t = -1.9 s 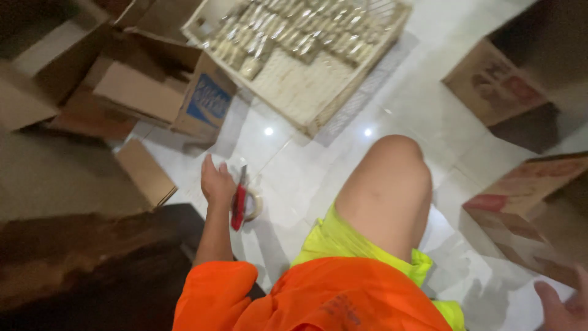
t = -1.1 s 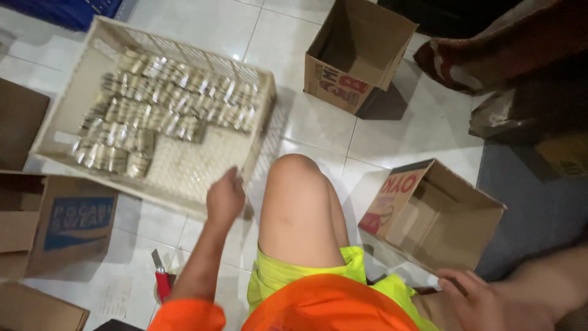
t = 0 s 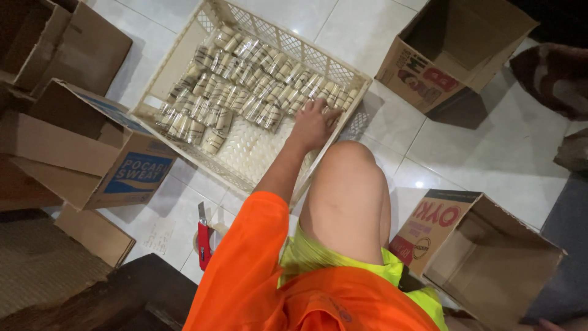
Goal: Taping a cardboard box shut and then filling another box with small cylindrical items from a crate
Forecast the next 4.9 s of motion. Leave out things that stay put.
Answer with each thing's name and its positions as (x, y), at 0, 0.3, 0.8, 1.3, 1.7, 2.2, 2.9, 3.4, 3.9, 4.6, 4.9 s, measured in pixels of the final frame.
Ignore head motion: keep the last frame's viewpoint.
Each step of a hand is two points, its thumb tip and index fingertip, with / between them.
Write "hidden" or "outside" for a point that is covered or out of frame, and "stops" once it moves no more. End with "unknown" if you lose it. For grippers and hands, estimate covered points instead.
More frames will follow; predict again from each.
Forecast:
small OYKI cardboard box: (478, 255) (478, 255) (478, 255) (478, 255) (478, 255) (478, 255) (478, 256) (541, 268) (541, 268) (486, 261) (477, 264)
bunch of wrapped striped rolls: (322, 112) (325, 110) (319, 114) (315, 115) (310, 115) (303, 146) (281, 146) (470, 240) (485, 255) (423, 221) (416, 228)
left hand: (338, 123)/(340, 113) (331, 131)/(345, 113) (333, 139)/(339, 113) (320, 128)/(317, 108) (314, 132)/(313, 108) (298, 153)/(291, 139) (292, 154)/(279, 134) (461, 268)/(463, 198) (469, 276)/(486, 228) (441, 234)/(453, 208) (435, 245)/(439, 218)
right hand: (549, 313)/(538, 279) (536, 315)/(536, 284) outside/(526, 329) outside/(520, 328) outside/(511, 326) outside/(514, 324) (525, 293)/(539, 270) (459, 283)/(491, 235) (453, 282)/(496, 237) (412, 228)/(437, 213) (423, 227)/(425, 232)

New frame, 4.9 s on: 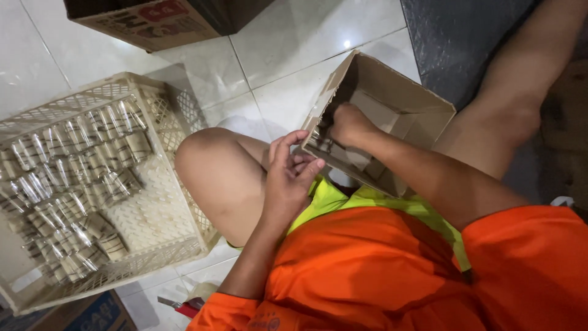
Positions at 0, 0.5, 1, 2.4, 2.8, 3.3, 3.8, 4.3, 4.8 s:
bunch of wrapped striped rolls: hidden hidden (120, 156) (270, 194) (316, 183) (346, 113) (336, 106) (352, 109) hidden
left hand: (321, 160)/(304, 133) (145, 167)/(135, 159) (135, 138)/(92, 159) (245, 235)/(281, 241) (326, 228)/(310, 120) (277, 146)/(272, 119) (298, 147)/(297, 126) (365, 146)/(351, 91) (362, 89)/(362, 90)
right hand: (327, 128)/(334, 127) (328, 133)/(342, 119) (409, 141)/(405, 110) (296, 211)/(289, 143) (325, 208)/(307, 150) (352, 125)/(349, 94) (340, 121)/(342, 105) (347, 94)/(342, 89) (358, 96)/(354, 91)

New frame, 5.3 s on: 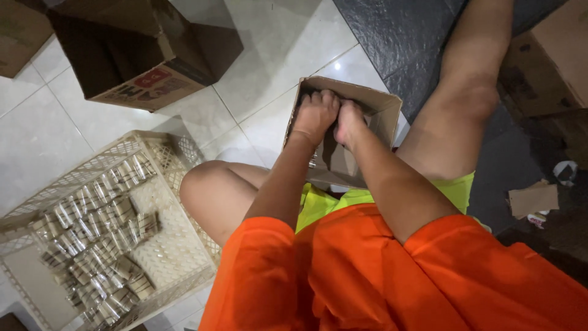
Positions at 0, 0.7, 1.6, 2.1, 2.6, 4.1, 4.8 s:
bunch of wrapped striped rolls: hidden hidden (125, 238) (131, 232) (141, 231) (319, 155) (321, 153)
left hand: (330, 100)/(331, 101) (238, 149)/(235, 137) (149, 228)/(102, 247) (154, 226)/(112, 238) (162, 228)/(141, 223) (291, 159)/(275, 142) (285, 158)/(273, 143)

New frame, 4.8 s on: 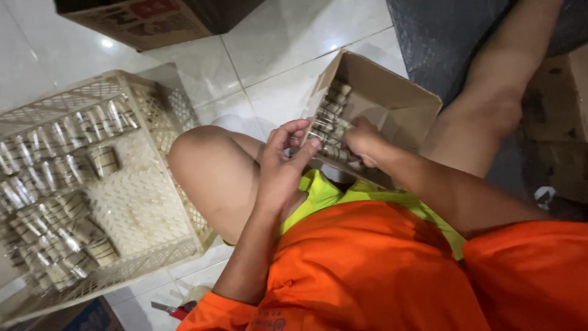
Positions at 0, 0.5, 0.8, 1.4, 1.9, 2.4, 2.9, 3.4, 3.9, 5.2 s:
bunch of wrapped striped rolls: (338, 140) (341, 143) (338, 142) (338, 136) (340, 136) (347, 149) (334, 153) stops
bunch of wrapped striped rolls: hidden hidden hidden (82, 172) (86, 161) (113, 167) (234, 157) (329, 155) (335, 149) (361, 108)
left hand: (318, 142)/(305, 122) (318, 143)/(306, 123) (314, 144)/(302, 124) (97, 174)/(59, 185) (116, 159)/(40, 168) (129, 160)/(88, 159) (249, 192)/(237, 132) (325, 197)/(334, 101) (346, 198)/(323, 98) (300, 153)/(299, 105)
right hand: (342, 137)/(350, 124) (338, 144)/(349, 120) (345, 143)/(348, 120) (340, 149)/(345, 144) (348, 144)/(349, 133) (350, 138)/(358, 123) (349, 146)/(338, 111) (343, 179)/(354, 119) (336, 175)/(339, 116) (363, 112)/(364, 104)

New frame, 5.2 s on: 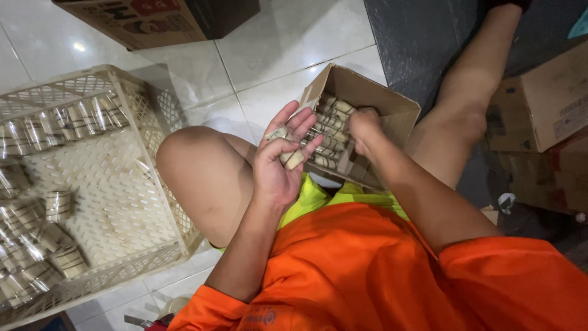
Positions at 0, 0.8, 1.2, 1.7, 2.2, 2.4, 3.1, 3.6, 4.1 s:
small bunch of wrapped striped rolls: (287, 149) (291, 147) (129, 165) (128, 173) (79, 182) (203, 166) (345, 134) (334, 156) (348, 154)
left hand: (296, 149)/(295, 104) (294, 148)/(292, 106) (123, 149)/(104, 135) (145, 163)/(119, 167) (128, 173)/(75, 167) (244, 171)/(201, 148) (346, 169)/(313, 108) (286, 166)/(244, 124) (193, 177)/(138, 153)
right hand: (348, 119)/(349, 112) (356, 94)/(345, 120) (385, 127)/(376, 107) unknown

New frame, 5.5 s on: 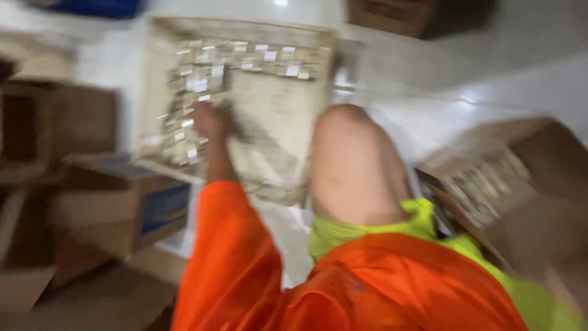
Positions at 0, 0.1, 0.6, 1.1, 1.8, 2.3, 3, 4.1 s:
bunch of wrapped striped rolls: (208, 110) (211, 113) (214, 113) (223, 114) (272, 132) (472, 195) (487, 216) (510, 184)
single wrapped striped roll: hidden hidden hidden hidden hidden (456, 181) hidden (434, 179)
left hand: (220, 109)/(208, 105) (232, 106)/(197, 102) (227, 116)/(200, 104) (244, 122)/(206, 108) (294, 131)/(269, 117) (443, 172)/(478, 163) (492, 242)/(504, 177) (436, 189)/(444, 158)
right hand: (566, 206)/(566, 192) outside outside outside (573, 239)/(574, 219) (513, 210)/(510, 187) (466, 233)/(507, 185) (505, 197)/(516, 190)

